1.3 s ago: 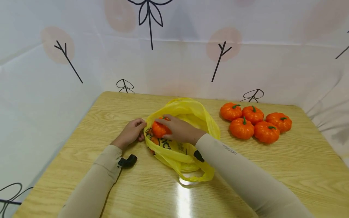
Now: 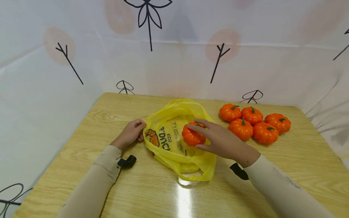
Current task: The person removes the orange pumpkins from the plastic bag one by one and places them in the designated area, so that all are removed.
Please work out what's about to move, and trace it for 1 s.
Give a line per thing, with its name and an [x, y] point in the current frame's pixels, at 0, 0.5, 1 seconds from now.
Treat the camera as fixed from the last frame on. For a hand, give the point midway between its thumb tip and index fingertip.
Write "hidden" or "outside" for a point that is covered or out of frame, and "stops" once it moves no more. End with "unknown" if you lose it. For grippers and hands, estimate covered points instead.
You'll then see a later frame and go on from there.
small orange pumpkin: [194, 134] [218, 140] [235, 147]
right hand: [197, 138] [222, 144] [238, 151]

